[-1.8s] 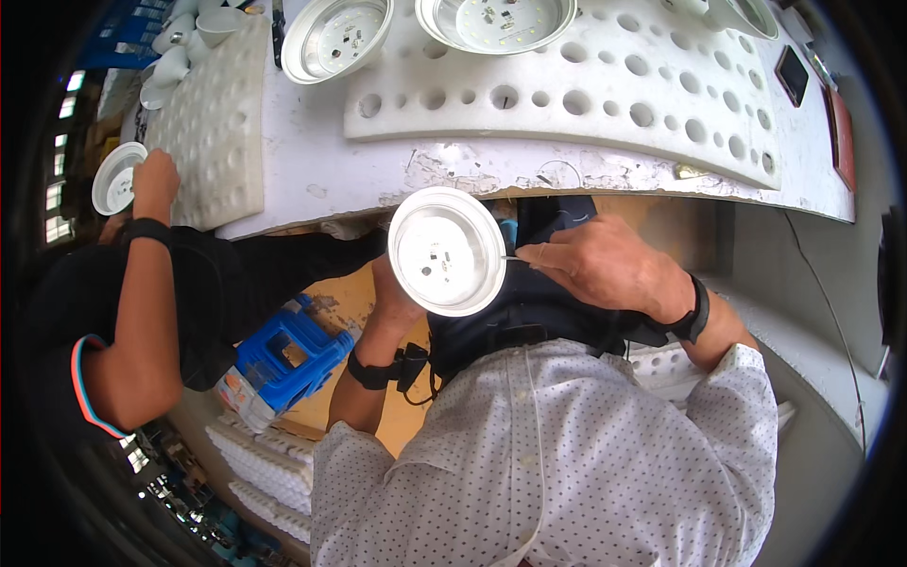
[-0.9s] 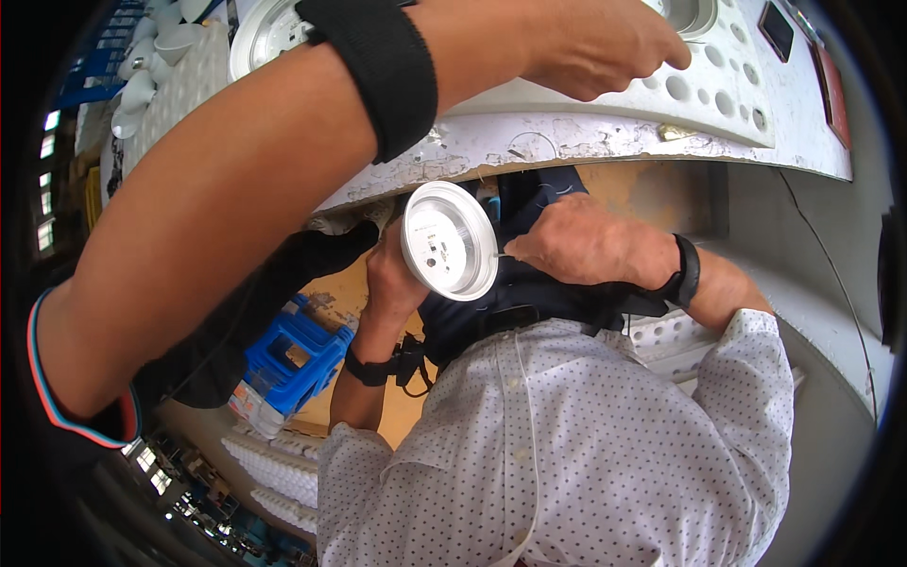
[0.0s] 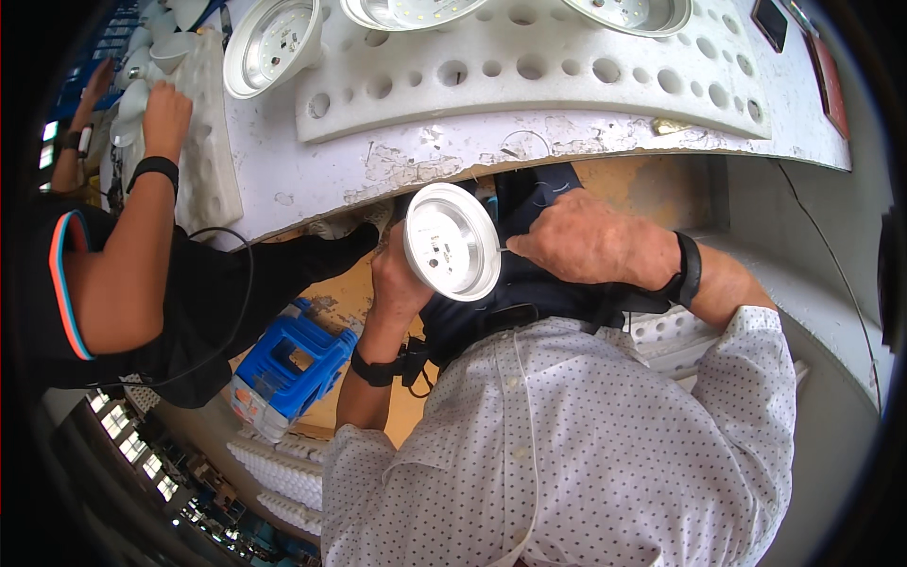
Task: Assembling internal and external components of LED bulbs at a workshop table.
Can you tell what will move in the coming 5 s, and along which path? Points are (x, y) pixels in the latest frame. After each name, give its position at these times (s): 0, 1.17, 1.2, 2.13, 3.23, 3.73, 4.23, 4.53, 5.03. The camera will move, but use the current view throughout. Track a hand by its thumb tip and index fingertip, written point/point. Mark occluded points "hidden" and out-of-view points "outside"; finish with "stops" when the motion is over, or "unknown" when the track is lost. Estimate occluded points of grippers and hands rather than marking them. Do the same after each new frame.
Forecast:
white LED bulb housing: (452, 242) (455, 241) (454, 241) (455, 247) (466, 257) (453, 257) (462, 258) (456, 254) (448, 246)
thin metal tool: (506, 249) (506, 271) (506, 268) (513, 268) (516, 268) (531, 217) (519, 206) stops
left hand: (451, 251)/(417, 211) (452, 251)/(424, 216) (450, 251)/(424, 216) (462, 272)/(442, 227) (454, 258)/(433, 224) (451, 249)/(414, 224) (444, 229)/(409, 223) (423, 217)/(404, 220) (434, 221)/(395, 217)
right hand: (538, 254)/(539, 250) (544, 270)/(536, 263) (544, 273)/(537, 266) (535, 271)/(531, 260) (546, 267)/(548, 265) (517, 246)/(523, 247) (498, 236)/(503, 246) (490, 276)/(497, 282) (499, 235)/(503, 245)

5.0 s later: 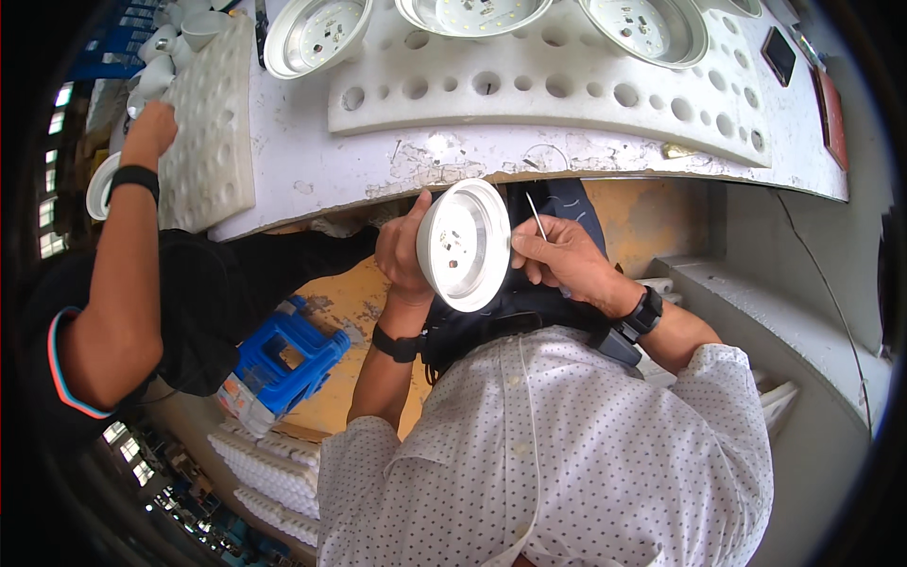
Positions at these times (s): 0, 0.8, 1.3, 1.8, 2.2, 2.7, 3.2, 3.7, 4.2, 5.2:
white LED bulb housing: (466, 245) (471, 266) (464, 254) (474, 243) (475, 256) (465, 234) (459, 238) (486, 272) (536, 285) (732, 250)
thin metal tool: (537, 218) (528, 230) (562, 220) (536, 220) (535, 231) (569, 207) (585, 194) (539, 172) hidden hidden
left hand: (455, 221)/(420, 212) (464, 248)/(438, 228) (453, 232)/(435, 219) (467, 242)/(452, 217) (466, 241)/(447, 220) (464, 228)/(445, 209) (422, 212)/(460, 184) (462, 241)/(486, 213) (531, 317)/(542, 258) (626, 226)/(649, 168)
right hand: (515, 240)/(517, 250) (510, 258)/(520, 263) (533, 253)/(544, 263) (511, 246)/(522, 261) (512, 260)/(526, 274) (533, 250)/(526, 199) (562, 203)/(549, 180) (510, 204)/(495, 189) (576, 234)/(575, 162) (717, 337)/(753, 198)

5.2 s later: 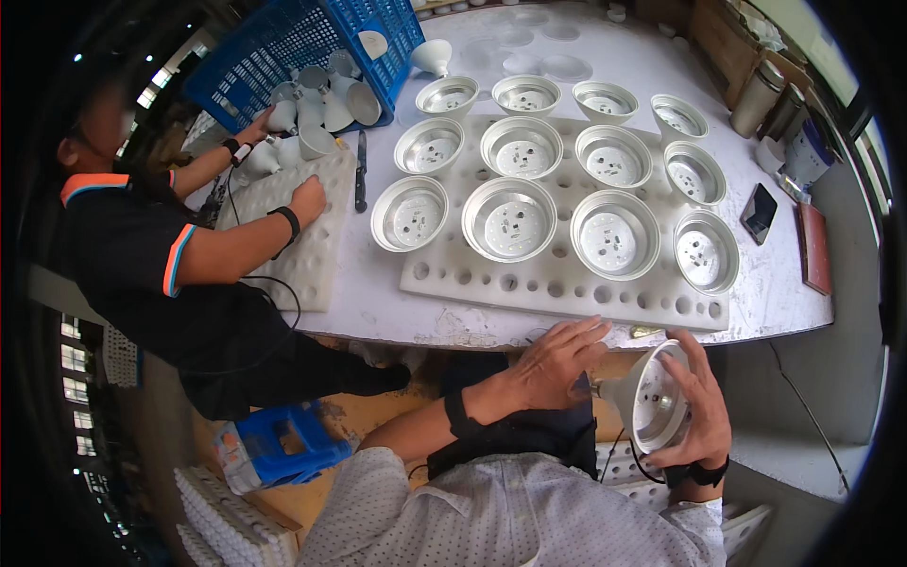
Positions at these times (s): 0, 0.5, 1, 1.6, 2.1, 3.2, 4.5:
white LED bulb housing: (652, 397) (695, 372) (695, 365) (741, 342) (714, 367) (641, 463) outside
white perforated foam tray: (567, 210) (566, 206) (572, 208) (577, 209) (561, 212) (596, 128) (565, 147)
left hand: (589, 386)/(606, 345) (572, 311)/(580, 283) (576, 308)/(587, 284) (570, 324)/(577, 298) (558, 301)/(564, 278) (565, 189)/(573, 157) (578, 544)/(591, 543)
right hand: (644, 459)/(665, 360) (694, 437)/(731, 325) (707, 417)/(737, 329) (751, 378)/(758, 328) (722, 395)/(724, 363) (611, 475)/(662, 449) outside

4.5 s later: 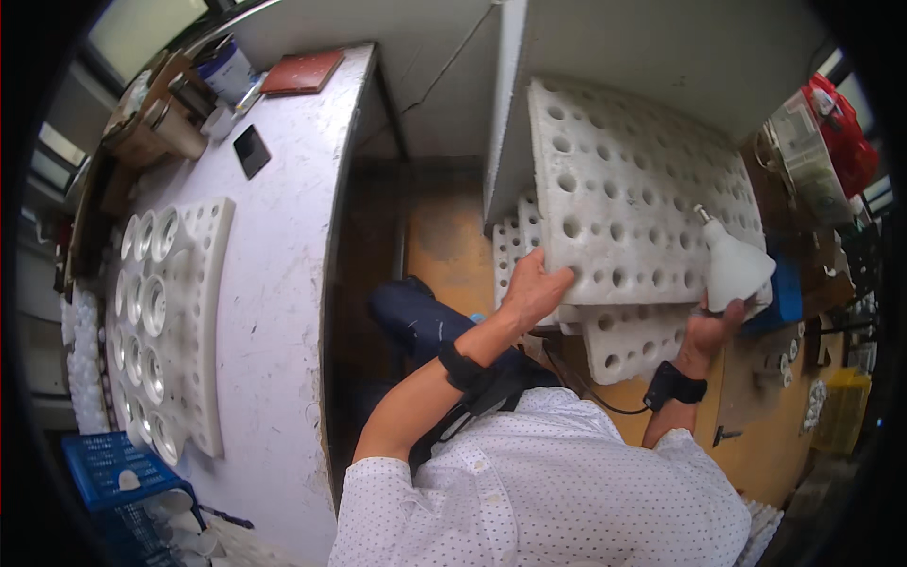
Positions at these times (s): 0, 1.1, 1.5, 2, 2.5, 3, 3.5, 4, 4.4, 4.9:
white LED bulb housing: (734, 265) (359, 241) (341, 257) (316, 280) (291, 319) (315, 405) (328, 384) (307, 280) (262, 181) (207, 214)
thin metal tool: hidden hidden hidden hidden hidden hidden hidden (316, 234) (283, 148) (211, 181)
white perforated foam tray: (645, 206) (278, 404) (265, 378) (261, 367) (270, 372) (260, 393) (260, 393) (267, 376) (270, 352) (270, 352)
left hand: (570, 275)/(574, 254) (369, 516)/(348, 499) (346, 493)/(333, 481) (308, 476)/(299, 466) (328, 490)/(312, 495) (320, 433)/(287, 416) (333, 426)/(310, 405) (334, 418)/(299, 412) stops
right hand: (739, 303)/(743, 272) (368, 294)/(365, 211) (339, 301)/(339, 229) (315, 309)/(314, 260) (311, 353)/(266, 303) (345, 432)/(273, 406) (316, 367)/(301, 364) (309, 266)/(295, 256) (269, 174)/(265, 170) (207, 206)/(211, 202)

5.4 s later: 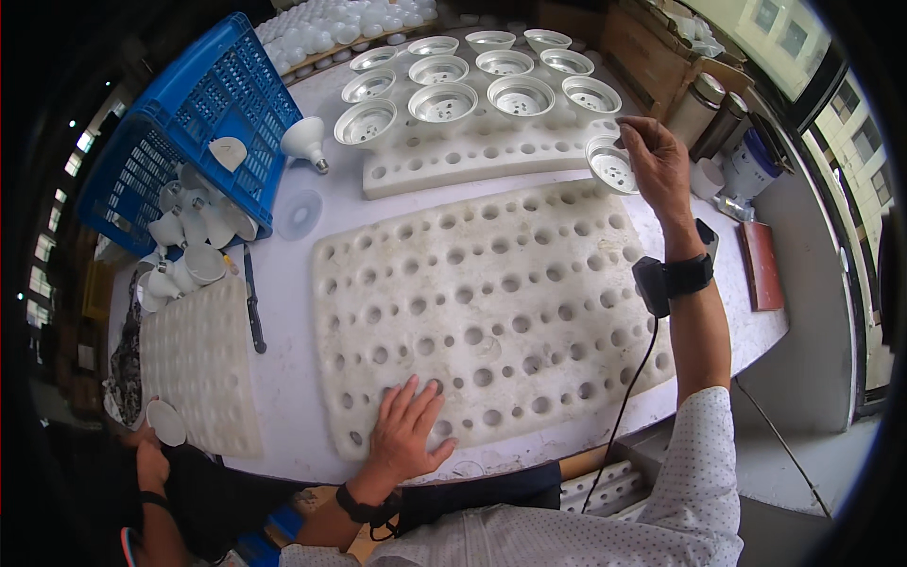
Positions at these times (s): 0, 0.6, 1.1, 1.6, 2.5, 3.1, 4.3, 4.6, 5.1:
white LED bulb housing: (520, 98) (525, 92) (442, 368) (389, 545) (437, 549) (448, 555) (454, 559) stops
thin metal tool: hidden hidden hidden hidden (469, 514) (472, 518) (479, 527) (483, 535) (492, 547)
left hand: (449, 440)/(438, 401) (458, 442)/(446, 403) (452, 478)/(374, 381) outside/(384, 507) outside/(426, 512) outside/(438, 520) outside/(447, 520) outside/(449, 527) outside/(449, 528)
right hand: (623, 136)/(619, 127) (527, 123)/(538, 117) (487, 412)/(482, 395) (515, 534)/(497, 518) (494, 527)/(471, 513) (498, 533)/(475, 518) (509, 541)/(488, 527) (512, 550)/(493, 535) (521, 556)/(498, 544)

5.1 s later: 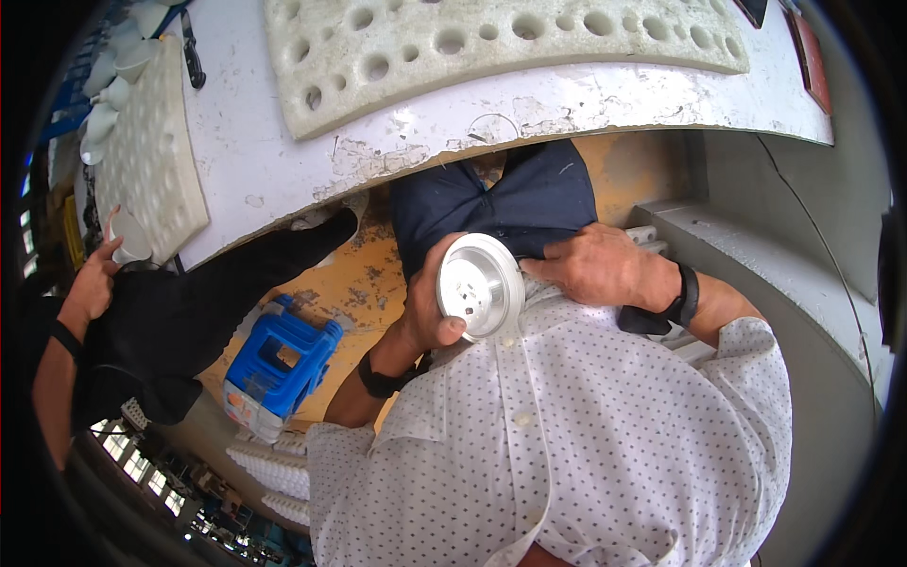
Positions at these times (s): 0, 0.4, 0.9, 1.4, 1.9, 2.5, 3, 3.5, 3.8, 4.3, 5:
white LED bulb housing: (479, 286) (478, 283) (482, 287) (481, 292) (475, 259) (483, 275) (483, 278) (483, 270) (487, 275) (485, 275) (473, 246)
thin metal tool: (522, 266) (506, 233) (510, 244) (527, 273) (515, 243) (517, 255) (528, 275) (525, 259) (528, 269) (534, 276) (523, 199)
left hand: (464, 325)/(461, 236) (465, 319)/(457, 228) (484, 348)/(465, 235) (490, 350)/(461, 240) (500, 314)/(448, 211) (491, 301)/(455, 228) (487, 292)/(459, 227) (490, 295)/(452, 219) (488, 284)/(454, 228) (487, 284)/(446, 233) (463, 243)/(426, 218)
right hand: (561, 281)/(528, 263) (550, 250)/(516, 233) (547, 261)/(520, 242) (562, 294)/(534, 276) (547, 248)/(525, 237) (552, 269)/(526, 251) (556, 292)/(534, 282) (559, 270)/(534, 258) (558, 283)/(541, 271) (570, 296)/(538, 289) (508, 236)/(507, 227)

